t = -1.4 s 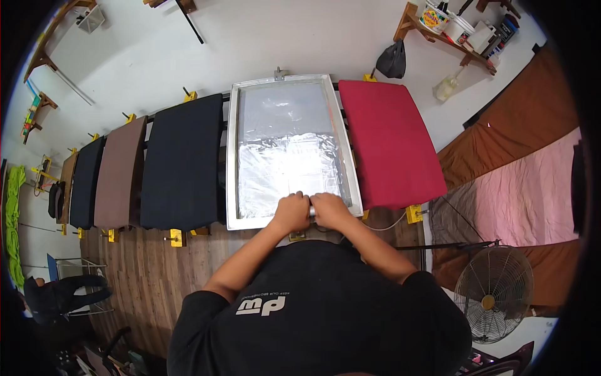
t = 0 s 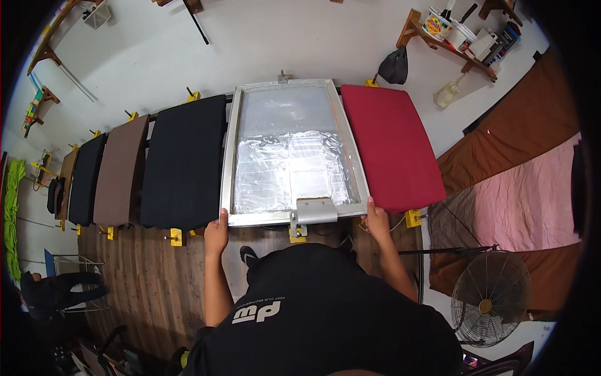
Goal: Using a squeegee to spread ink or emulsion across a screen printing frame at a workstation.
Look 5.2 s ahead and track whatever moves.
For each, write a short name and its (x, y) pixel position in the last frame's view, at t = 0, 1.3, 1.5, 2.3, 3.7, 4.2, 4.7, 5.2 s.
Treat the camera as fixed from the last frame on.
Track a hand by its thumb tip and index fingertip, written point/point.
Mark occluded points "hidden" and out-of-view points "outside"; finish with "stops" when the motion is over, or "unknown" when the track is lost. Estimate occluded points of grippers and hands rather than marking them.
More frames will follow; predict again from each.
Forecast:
left hand: (223, 211)/(225, 231) (217, 200)/(231, 210) (208, 196)/(233, 198) (222, 197)/(235, 197) (228, 196)/(239, 197) (230, 198)/(239, 198) (230, 201)/(237, 202) (230, 203)/(237, 204)
right hand: (372, 198)/(364, 219) (371, 194)/(358, 205) (377, 188)/(356, 195) (369, 183)/(351, 185) (361, 186)/(349, 186) (360, 188)/(348, 188) (360, 190)/(351, 192) (357, 192)/(361, 201)

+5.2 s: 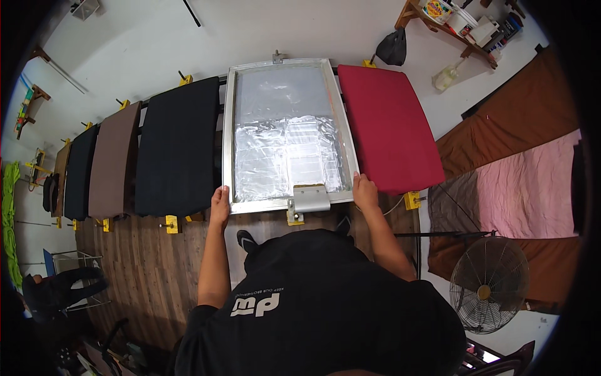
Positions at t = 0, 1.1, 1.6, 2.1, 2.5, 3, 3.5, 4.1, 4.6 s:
metal-handled squeegee: (312, 198) (310, 191) (306, 172) (306, 182) (306, 167) (304, 170) (306, 160) (310, 184) (307, 189)
left hand: (225, 186)/(232, 187) (309, 196)/(303, 190) (300, 175)/(299, 171) (305, 183)/(300, 176) (301, 173)/(298, 166) (299, 173)/(298, 167) (301, 166)/(299, 159) (309, 193)/(300, 185) (304, 193)/(299, 187)
right hand: (356, 173)/(359, 182) (317, 195)/(316, 188) (311, 173)/(309, 169) (311, 183)/(309, 176) (311, 171)/(310, 166) (311, 177)/(311, 171) (312, 165)/(311, 161) (317, 190)/(316, 185) (314, 194)/(314, 189)

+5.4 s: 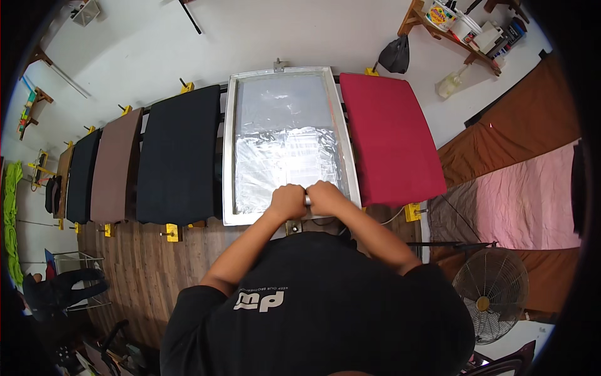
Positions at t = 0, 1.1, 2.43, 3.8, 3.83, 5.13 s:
metal-handled squeegee: (307, 199) (306, 185) (306, 186) (309, 200) (309, 199) (307, 195)
left hand: (301, 205)/(297, 201) (300, 191)/(297, 187) (301, 192)/(296, 187) (302, 205)/(299, 200) (302, 204)/(299, 200) (302, 200)/(297, 195)
right hand: (315, 205)/(315, 199) (313, 191)/(313, 186) (314, 193)/(313, 188) (317, 205)/(316, 200) stops

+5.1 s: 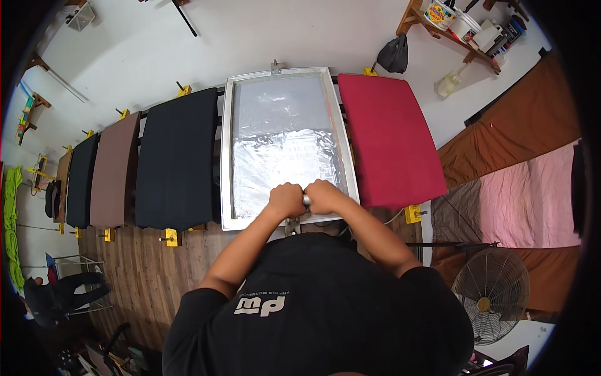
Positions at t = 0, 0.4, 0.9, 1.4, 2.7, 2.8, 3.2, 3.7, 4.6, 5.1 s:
metal-handled squeegee: (306, 199) (304, 204) (303, 180) (305, 179) (303, 178) (303, 187) (303, 178) (305, 203) (304, 174) (304, 186)
left hand: (301, 204)/(296, 199) (304, 203)/(298, 197) (300, 186)/(297, 181) (300, 186)/(297, 182) (299, 185)/(296, 181) (299, 190)/(297, 185) (299, 185)/(296, 182) (299, 207)/(297, 202) (298, 181)/(293, 178) (299, 192)/(295, 188)
right hand: (314, 205)/(313, 200) (310, 203)/(309, 197) (310, 186)/(309, 181) (311, 186)/(310, 183) (312, 186)/(310, 182) (310, 192)/(308, 186) (313, 186)/(312, 183) (313, 208)/(312, 202) (311, 182)/(310, 176) (313, 192)/(312, 188)

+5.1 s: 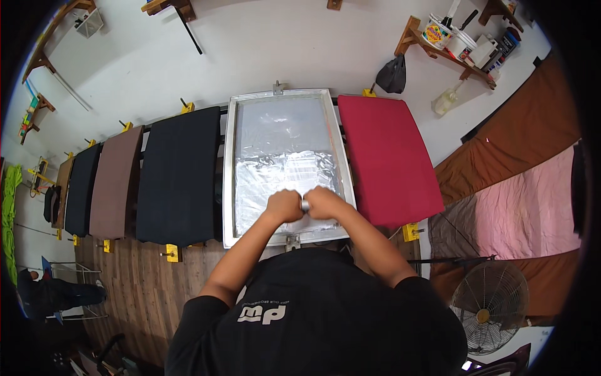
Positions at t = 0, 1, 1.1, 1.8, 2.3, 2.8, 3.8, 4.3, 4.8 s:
metal-handled squeegee: (304, 205) (306, 217) (306, 225) (305, 210) (307, 226) (303, 207) (306, 220) (306, 229) (305, 209)
left hand: (299, 211)/(295, 207) (298, 221)/(296, 217) (298, 228)/(296, 224) (300, 217)/(297, 212) (301, 229)/(298, 226) (298, 209)/(298, 204) (299, 226)/(297, 222) (300, 231)/(299, 226) (298, 214)/(295, 211)
right hand: (313, 212)/(312, 208) (312, 222)/(312, 217) (313, 229)/(313, 223) (313, 217)/(313, 213) (313, 231)/(313, 225) (310, 209)/(309, 205) (315, 227)/(314, 222) (315, 231)/(314, 226) (312, 214)/(312, 210)

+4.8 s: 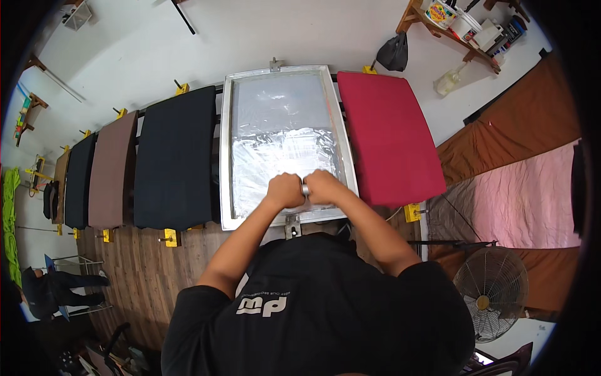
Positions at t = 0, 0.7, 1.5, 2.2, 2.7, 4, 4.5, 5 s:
metal-handled squeegee: (305, 189) (306, 208) (306, 205) (305, 204) (304, 183) (308, 218) stops
left hand: (299, 194)/(295, 191) (300, 208)/(298, 203) (298, 211)/(296, 206) (299, 209)/(297, 204) (298, 189)/(293, 186) (221, 207)/(222, 222) stops
right hand: (313, 195)/(313, 190) (313, 209)/(312, 204) (314, 211)/(313, 206) (314, 210)/(313, 205) (313, 189)/(312, 185) (357, 193)/(360, 199) (361, 189)/(358, 201) (357, 189)/(354, 201)

